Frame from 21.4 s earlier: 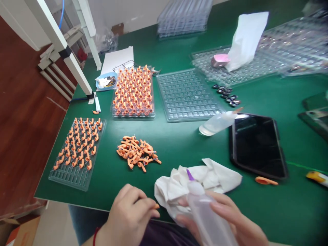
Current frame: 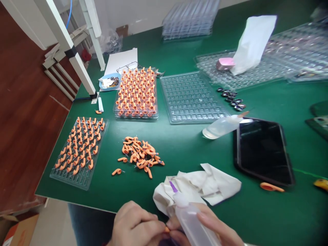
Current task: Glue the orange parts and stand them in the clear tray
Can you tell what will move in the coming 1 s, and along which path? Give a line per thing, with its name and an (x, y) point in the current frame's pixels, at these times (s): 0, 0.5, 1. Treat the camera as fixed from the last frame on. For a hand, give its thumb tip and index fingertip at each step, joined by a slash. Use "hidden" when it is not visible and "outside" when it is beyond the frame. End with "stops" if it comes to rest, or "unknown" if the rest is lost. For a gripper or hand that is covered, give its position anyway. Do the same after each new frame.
small orange plastic part: (167, 230) outside (159, 225)
left hand: (164, 228)/(166, 227) (173, 245)/(172, 245) (158, 224)/(161, 224)

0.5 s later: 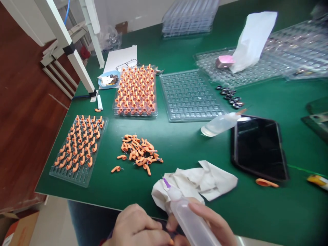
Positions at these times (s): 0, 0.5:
small orange plastic part: (171, 241) (157, 220)
left hand: (170, 239)/(169, 239) (156, 219)/(159, 220)

